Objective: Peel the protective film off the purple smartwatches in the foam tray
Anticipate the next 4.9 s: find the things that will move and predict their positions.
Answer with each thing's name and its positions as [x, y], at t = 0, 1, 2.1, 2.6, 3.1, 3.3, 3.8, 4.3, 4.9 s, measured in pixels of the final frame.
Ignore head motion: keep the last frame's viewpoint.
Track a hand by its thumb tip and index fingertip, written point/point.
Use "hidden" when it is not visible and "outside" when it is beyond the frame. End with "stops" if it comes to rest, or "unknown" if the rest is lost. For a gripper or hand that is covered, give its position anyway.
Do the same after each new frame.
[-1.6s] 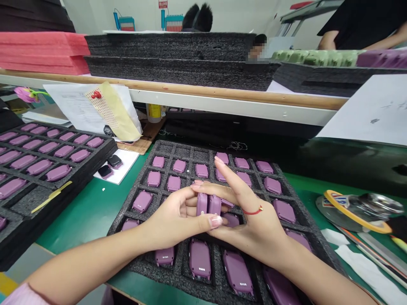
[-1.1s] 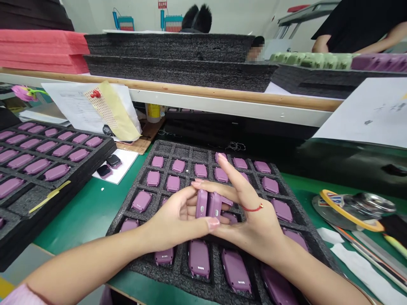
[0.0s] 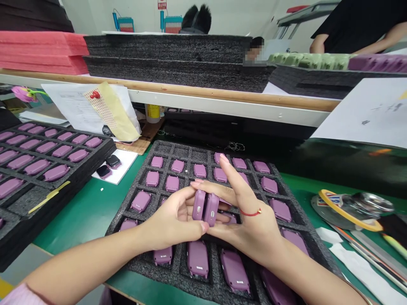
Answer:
purple smartwatch: [212, 208] [212, 209] [217, 208] [199, 205] [198, 204] [198, 203] [201, 209] [204, 210] [202, 207]
purple smartwatch: [199, 205] [199, 207] [205, 206] [186, 210] [184, 208] [183, 207] [184, 216] [185, 204] [183, 209]
clear protective film: hidden hidden hidden [200, 205] [199, 204] [199, 203] [199, 172] [190, 180] [190, 180]
left hand: [220, 222]/[222, 195] [226, 225]/[220, 200] [228, 256]/[199, 163] [198, 179]/[214, 202] [195, 178]/[209, 205] [196, 179]/[208, 201] [201, 187]/[221, 203] [208, 211]/[223, 207] [206, 203]/[221, 204]
right hand: [194, 218]/[222, 155] [198, 219]/[215, 165] [198, 221]/[227, 151] [198, 217]/[206, 202] [202, 218]/[206, 216] [205, 209]/[206, 213] [208, 210]/[208, 182] [198, 231]/[196, 192] [198, 230]/[195, 190]

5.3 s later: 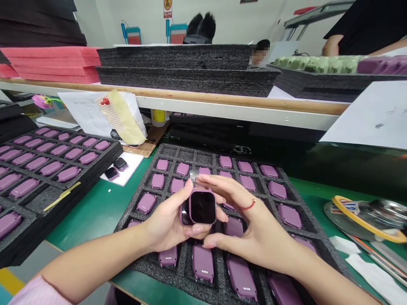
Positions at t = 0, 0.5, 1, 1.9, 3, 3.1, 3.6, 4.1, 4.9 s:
purple smartwatch: [202, 207] [205, 209] [205, 212] [208, 217] [205, 212] [205, 211] [214, 147] [202, 157] [202, 157]
purple smartwatch: [186, 213] [185, 215] [183, 220] [187, 219] [183, 217] [183, 216] [190, 210] [191, 208] [206, 215]
clear protective film: [194, 175] [209, 208] [206, 213] hidden hidden hidden hidden hidden hidden
clear protective film: hidden hidden hidden hidden hidden hidden [195, 206] [199, 203] [240, 185]
left hand: [197, 179]/[223, 203] [198, 178]/[217, 206] [196, 185]/[215, 206] [201, 183]/[214, 209] [199, 181]/[210, 200] [201, 181]/[210, 201] [205, 181]/[210, 207] [197, 176]/[215, 199] [205, 181]/[228, 207]
right hand: [202, 239]/[203, 179] [241, 220]/[222, 213] [215, 238]/[204, 228] [204, 231]/[203, 195] [212, 222]/[195, 216] [207, 224]/[197, 197] [208, 151]/[211, 144] [201, 181]/[200, 173] [260, 180]/[264, 185]

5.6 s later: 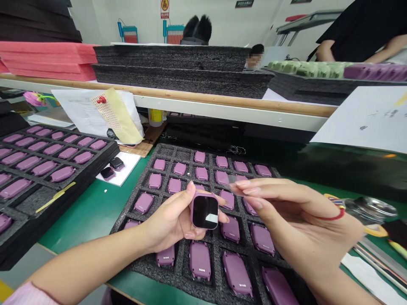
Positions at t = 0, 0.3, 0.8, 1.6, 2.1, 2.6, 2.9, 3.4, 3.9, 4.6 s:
purple smartwatch: [205, 212] [204, 212] [205, 219] [207, 188] [178, 154] stops
purple smartwatch: hidden hidden hidden hidden hidden outside outside outside outside [161, 151]
clear protective film: [233, 181] [206, 212] [210, 218] hidden hidden hidden hidden hidden hidden hidden
left hand: [201, 180]/[226, 202] [203, 183]/[220, 207] [205, 192]/[211, 211] [206, 183]/[206, 206] [231, 239]/[213, 240] [225, 258]/[217, 256] [225, 259]/[217, 258] [222, 261]/[219, 262] [220, 264]/[219, 262] [215, 265]/[218, 264]
right hand: [242, 196]/[246, 196] [233, 228]/[212, 226] [197, 231]/[197, 196] [203, 192]/[202, 177] [175, 166]/[176, 155] [271, 205]/[271, 215] [313, 254]/[333, 270] [329, 284]/[337, 291] outside/[332, 301] [160, 146]/[163, 142]

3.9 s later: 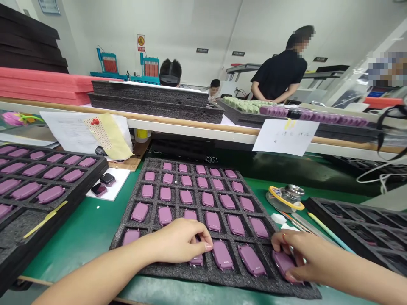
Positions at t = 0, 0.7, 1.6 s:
purple smartwatch: [284, 264] [153, 164] [153, 162]
left hand: [212, 247]/[211, 248] [208, 251]/[210, 251] [172, 189]/[167, 183]
right hand: [298, 271]/[286, 260] [151, 161]/[153, 157] [217, 195]/[211, 184]

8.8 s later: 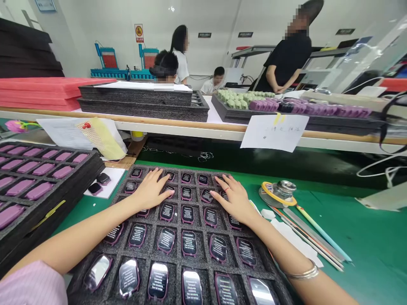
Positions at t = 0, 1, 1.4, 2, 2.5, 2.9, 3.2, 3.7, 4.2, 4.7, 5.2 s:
left hand: [173, 191]/[169, 175] [192, 193]/[186, 176] [189, 212]/[185, 189] [189, 231]/[185, 199] [187, 230]/[182, 200] [185, 234]/[182, 203] [187, 232]/[182, 201] [189, 234]/[184, 201] [179, 219]/[169, 190] [178, 219]/[167, 191] [166, 244]/[168, 212]
right hand: [211, 192]/[215, 177] [231, 189]/[225, 178] [221, 204]/[209, 192] [231, 214]/[220, 197] [236, 215]/[232, 213] [237, 215]/[234, 213] [235, 216]/[229, 203] [204, 219]/[198, 198] [191, 212]/[191, 190] [199, 204]/[199, 181] [228, 229]/[214, 214]

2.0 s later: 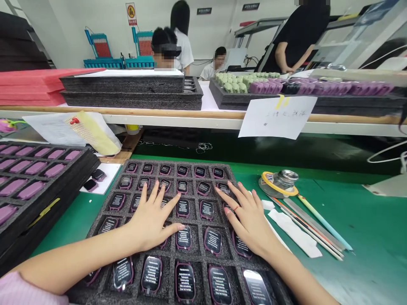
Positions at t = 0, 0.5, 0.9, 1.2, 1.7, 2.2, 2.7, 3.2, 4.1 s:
left hand: [183, 225]/[180, 193] [182, 224]/[177, 194] [179, 228]/[177, 197] [182, 226]/[177, 195] [183, 228]/[179, 195] [174, 213]/[164, 185] [172, 213]/[162, 185] [160, 238]/[162, 207] [160, 242]/[166, 213]
right hand: [227, 207]/[216, 189] [231, 208]/[228, 205] [233, 207]/[230, 205] [231, 208]/[225, 195] [199, 213]/[194, 192] [185, 206]/[186, 183] [194, 197]/[193, 175] [223, 222]/[208, 208] [251, 231]/[234, 211]

